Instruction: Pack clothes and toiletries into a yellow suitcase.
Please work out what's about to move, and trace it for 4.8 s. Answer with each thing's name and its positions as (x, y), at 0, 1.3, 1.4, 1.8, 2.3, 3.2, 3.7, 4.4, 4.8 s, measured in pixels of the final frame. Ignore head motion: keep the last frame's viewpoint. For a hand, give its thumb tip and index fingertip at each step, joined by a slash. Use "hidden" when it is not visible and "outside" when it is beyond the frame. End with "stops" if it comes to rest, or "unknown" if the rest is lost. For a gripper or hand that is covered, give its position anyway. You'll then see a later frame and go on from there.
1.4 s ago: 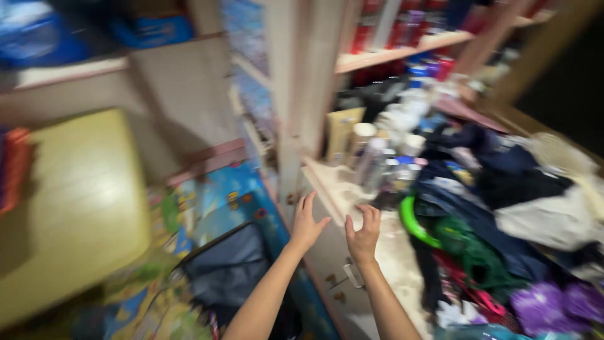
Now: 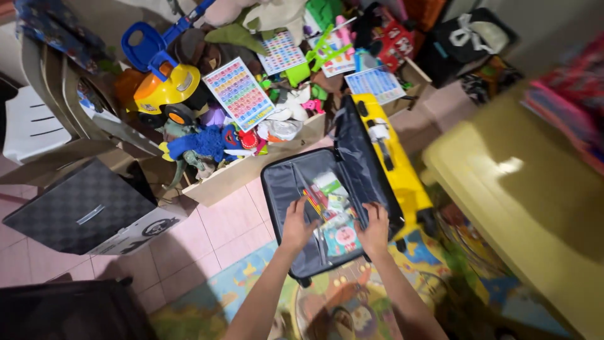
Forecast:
red and yellow toothpaste box: (315, 200) (312, 198) (311, 197) (314, 188) (357, 191) outside outside hidden hidden
left hand: (317, 223)/(304, 195) (312, 193)/(311, 195) (309, 192)/(309, 191) (313, 194)/(314, 182) (348, 199)/(349, 172) outside outside unknown
right hand: (356, 221)/(364, 203) (323, 199)/(321, 193) (324, 199)/(321, 192) (312, 204)/(317, 188) (353, 206)/(359, 193) outside outside unknown

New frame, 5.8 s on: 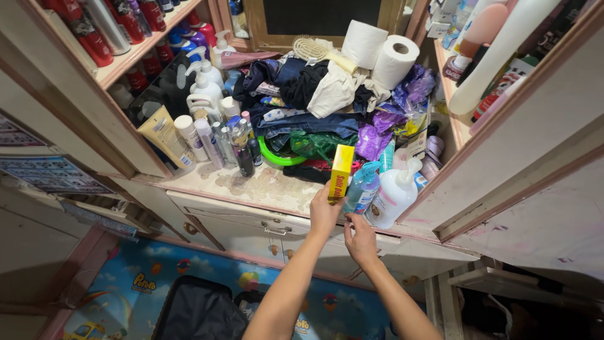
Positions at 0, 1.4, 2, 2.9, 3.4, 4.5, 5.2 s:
red and yellow toothpaste box: (341, 173) (310, 197) (312, 193) hidden hidden hidden hidden
left hand: (344, 199)/(334, 180) (302, 203)/(293, 210) (289, 203)/(270, 185) outside outside outside outside
right hand: (346, 224)/(347, 214) (335, 221)/(328, 206) (328, 222)/(324, 207) outside outside outside outside

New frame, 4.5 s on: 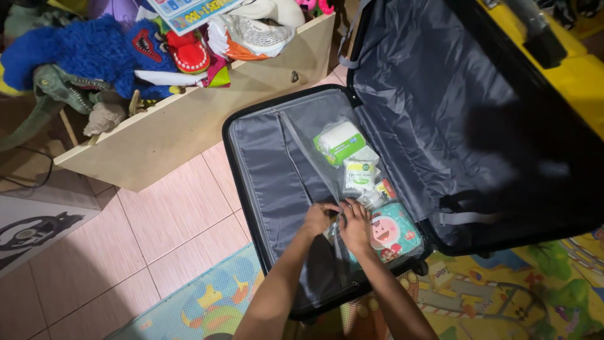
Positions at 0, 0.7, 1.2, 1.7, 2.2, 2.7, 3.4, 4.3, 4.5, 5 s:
toothbrush pack: (377, 196) (312, 208) (322, 198) outside hidden hidden hidden hidden hidden hidden
left hand: (336, 217)/(338, 209) (299, 196)/(293, 196) (293, 195)/(287, 198) outside unknown
right hand: (341, 217)/(342, 201) (344, 211)/(346, 196) (356, 199)/(373, 186) outside unknown

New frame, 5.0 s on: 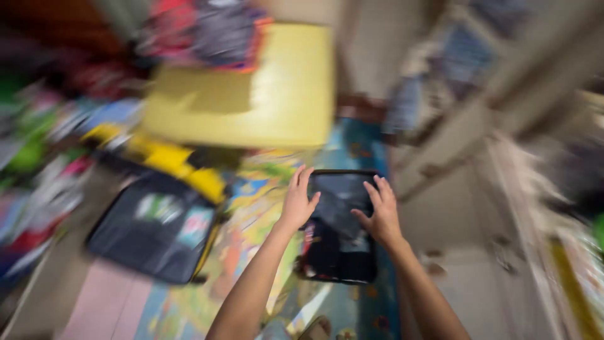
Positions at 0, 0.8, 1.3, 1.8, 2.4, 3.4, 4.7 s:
teal wet wipes pack: (195, 227) (195, 227) (195, 227) (199, 219) (209, 216) (148, 230) (129, 195)
left hand: (318, 194)/(310, 168) (95, 241)/(76, 225) (150, 243)/(138, 233) (176, 236)/(170, 234) (199, 237)/(198, 239) (134, 231)/(139, 231) (122, 191)/(124, 186)
right hand: (354, 211)/(367, 183) (145, 223)/(137, 199) (168, 233)/(159, 215) (182, 234)/(184, 215) (193, 224)/(189, 210) (166, 223)/(167, 215) (146, 192)/(150, 188)

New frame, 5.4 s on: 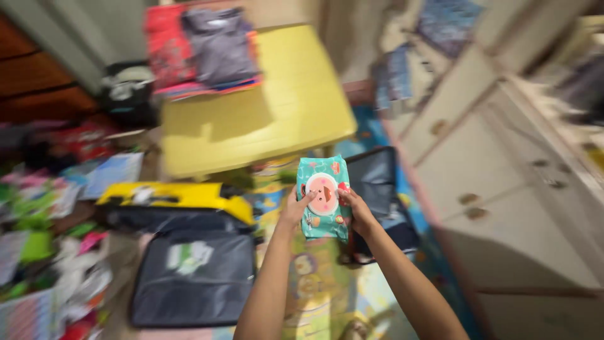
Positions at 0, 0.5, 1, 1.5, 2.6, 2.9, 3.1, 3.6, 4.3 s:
teal wet wipes pack: (323, 196) (487, 190) (578, 178) (554, 118) (571, 99) (589, 103) (589, 103) hidden hidden
left hand: (315, 192)/(311, 183) (473, 183)/(467, 176) (575, 166)/(570, 165) (535, 117)/(523, 114) (538, 110)/(506, 100) (506, 116)/(482, 95) (449, 125)/(430, 105) (322, 215)/(297, 208) (197, 333)/(169, 333)
right hand: (341, 190)/(334, 187) (507, 189)/(492, 183) (601, 181)/(578, 179) (572, 137)/(578, 130) (567, 127)/(575, 112) (519, 130)/(528, 115) (466, 133)/(470, 118) (349, 186)/(342, 172) (217, 288)/(206, 276)

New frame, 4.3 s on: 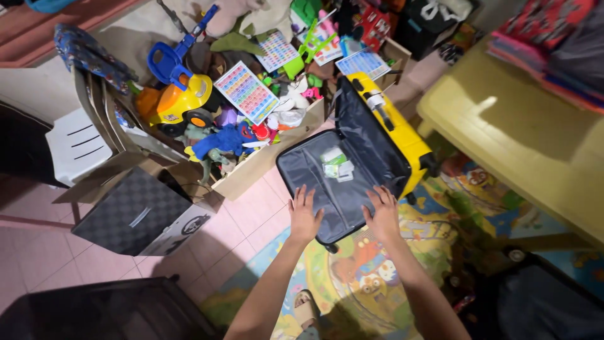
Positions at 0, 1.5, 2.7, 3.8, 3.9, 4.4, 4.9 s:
small white and green cotton buds packet: (331, 170) (342, 174) (330, 179) (364, 166) (373, 167) (446, 220) outside
small flat white box: (345, 177) (345, 177) (325, 189) (324, 182) stops
left hand: (323, 211)/(313, 190) (329, 176)/(335, 174) (330, 182)/(325, 176) (360, 172)/(362, 161) (370, 168)/(372, 157) (451, 213)/(455, 205) outside
right hand: (363, 206)/(368, 190) (331, 192)/(338, 184) (336, 181)/(340, 177) (373, 167)/(373, 161) (379, 174)/(379, 172) (457, 219)/(455, 220) outside

